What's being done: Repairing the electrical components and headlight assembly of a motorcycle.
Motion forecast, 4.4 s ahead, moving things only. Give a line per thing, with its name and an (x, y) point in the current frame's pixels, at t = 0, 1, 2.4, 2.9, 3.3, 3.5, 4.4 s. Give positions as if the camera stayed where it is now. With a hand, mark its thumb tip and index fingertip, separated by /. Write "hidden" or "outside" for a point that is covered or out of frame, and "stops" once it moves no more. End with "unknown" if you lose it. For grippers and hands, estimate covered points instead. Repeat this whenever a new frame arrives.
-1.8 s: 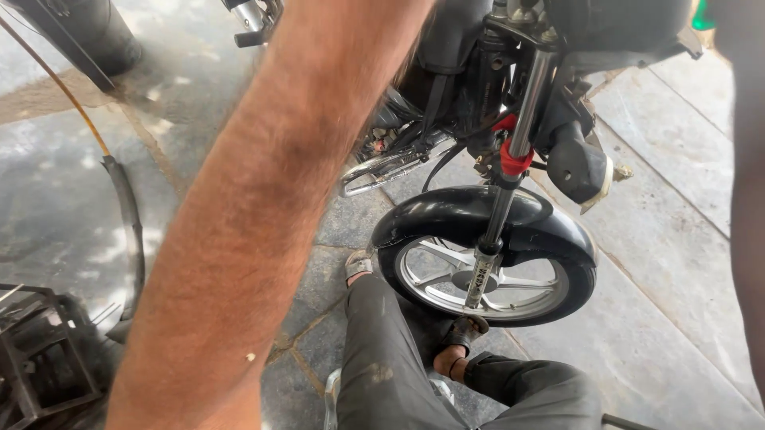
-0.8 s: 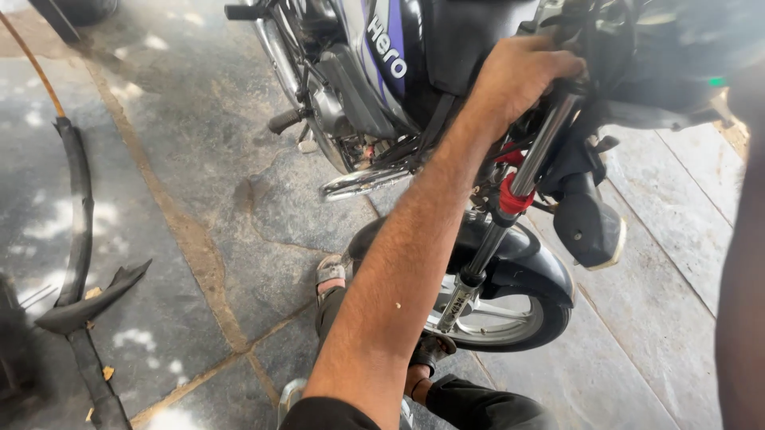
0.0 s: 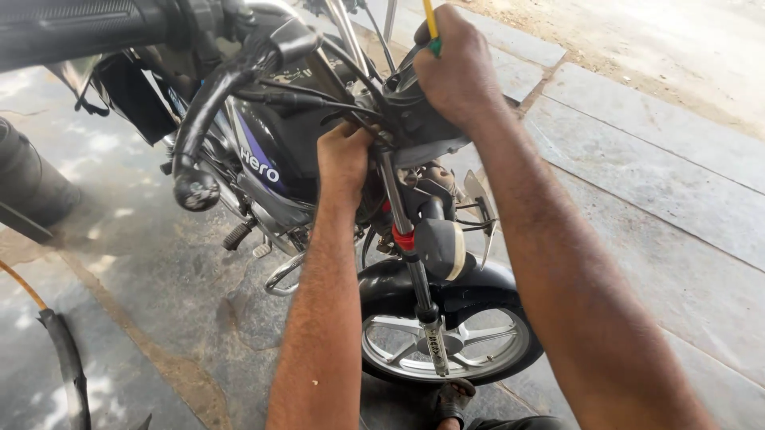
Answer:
yellow screwdriver with green handle: (429, 19) (436, 26) hidden hidden (439, 11) (432, 14) (422, 4)
left hand: (374, 127)/(380, 124) (374, 124)/(383, 125) (363, 137)/(351, 132) (368, 141)/(327, 136) (375, 145)/(339, 134) (374, 145)/(348, 138) (381, 168)/(397, 168)
right hand: (430, 53)/(427, 41) (429, 47)/(431, 33) (437, 43)/(444, 57) (438, 37)/(441, 42) (437, 47)/(433, 32) (432, 51)/(431, 40) (423, 51)/(422, 37)

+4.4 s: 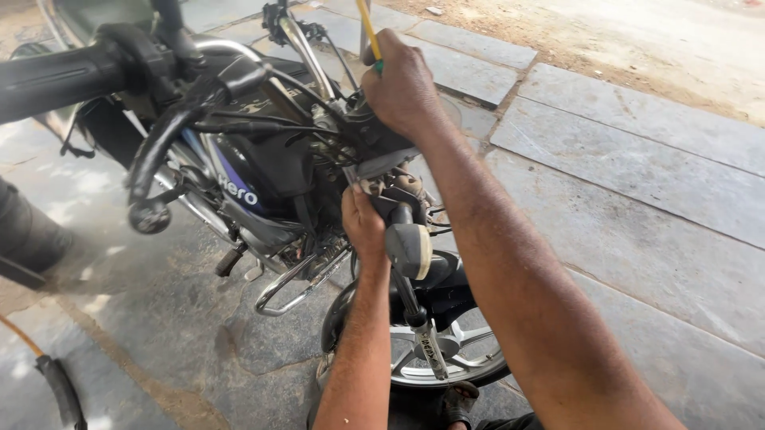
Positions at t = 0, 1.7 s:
left hand: (351, 187)/(370, 185) (316, 209)/(318, 211)

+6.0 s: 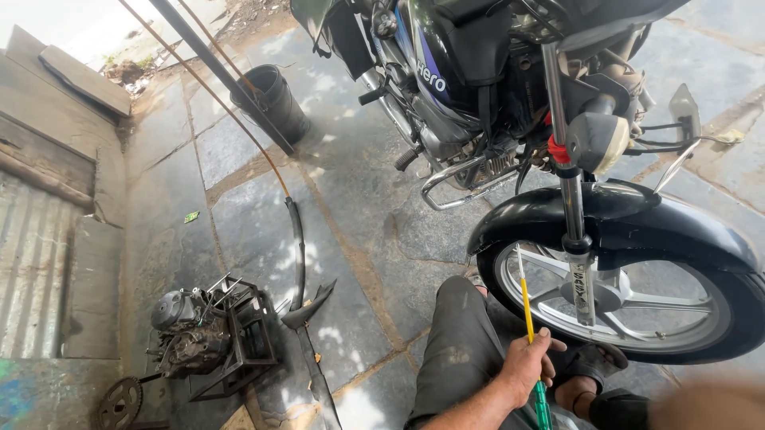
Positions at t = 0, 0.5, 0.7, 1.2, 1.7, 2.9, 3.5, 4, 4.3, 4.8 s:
yellow screwdriver with green handle: (528, 320) (530, 318) (532, 317) (529, 320) (524, 316) (514, 324) (521, 307) (519, 319) (539, 330) (552, 337)
left hand: (543, 327)/(561, 348) (546, 326)/(562, 345) (548, 325)/(565, 345) (543, 323)/(562, 342) (538, 320)/(566, 339) (494, 293)/(501, 295) (508, 271)/(503, 242) (471, 227)/(487, 217) (517, 238)/(532, 245) (544, 248)/(558, 253)

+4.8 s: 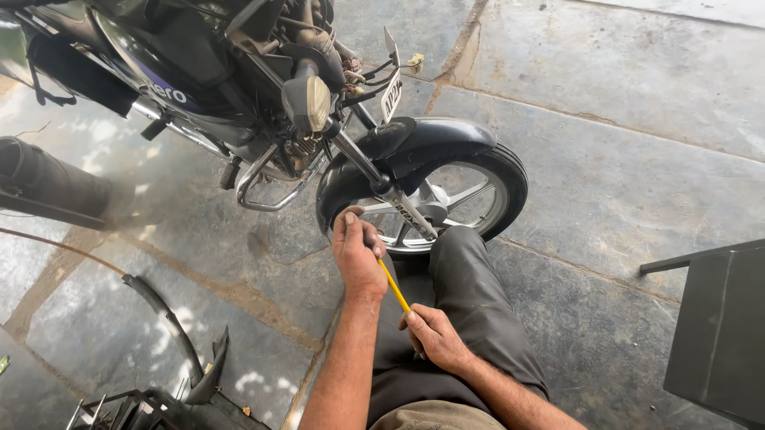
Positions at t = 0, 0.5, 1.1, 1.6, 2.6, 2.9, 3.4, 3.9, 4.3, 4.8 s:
yellow screwdriver with green handle: (392, 284) (353, 284) (407, 263) (448, 249) (444, 257) (431, 262) (400, 270) (404, 230) (382, 189) (368, 188)
left hand: (348, 214)/(362, 213) (295, 244)/(313, 238) (332, 202)/(338, 197) (284, 138)/(302, 135) (318, 141)/(326, 131) (343, 191)/(349, 187) (353, 241)/(368, 242) (365, 249)/(372, 247) (365, 242)/(364, 239) (373, 253)/(365, 246)
right hand: (407, 313)/(403, 330) (396, 330)/(390, 306) (421, 313)/(414, 296) (446, 286)/(438, 276) (445, 298)/(440, 289) (432, 309)/(432, 293) (411, 315)/(414, 299) (411, 280)/(409, 258) (395, 223)/(395, 204) (390, 204)/(390, 199)

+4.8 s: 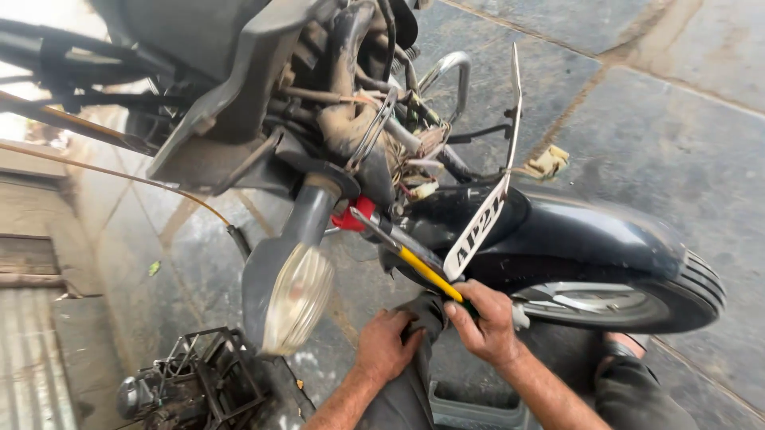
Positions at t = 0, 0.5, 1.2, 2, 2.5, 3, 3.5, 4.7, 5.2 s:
yellow screwdriver with green handle: (424, 270) (424, 291) (406, 312) (419, 336) (409, 342) (414, 337) (412, 331) (399, 318) (393, 306)
left hand: (421, 333)/(414, 317) (416, 332)/(408, 324) (416, 329)/(408, 324) (377, 319)/(369, 309) (213, 163)/(111, 15) (252, 89)/outside outside outside unknown
right hand: (449, 303)/(452, 293) (452, 322)/(455, 310) (446, 326)/(451, 313) (443, 337)/(463, 332) (436, 344)/(453, 343) (435, 340)/(455, 343) (431, 336)/(450, 339) (423, 328)/(441, 329) (414, 320)/(434, 323)

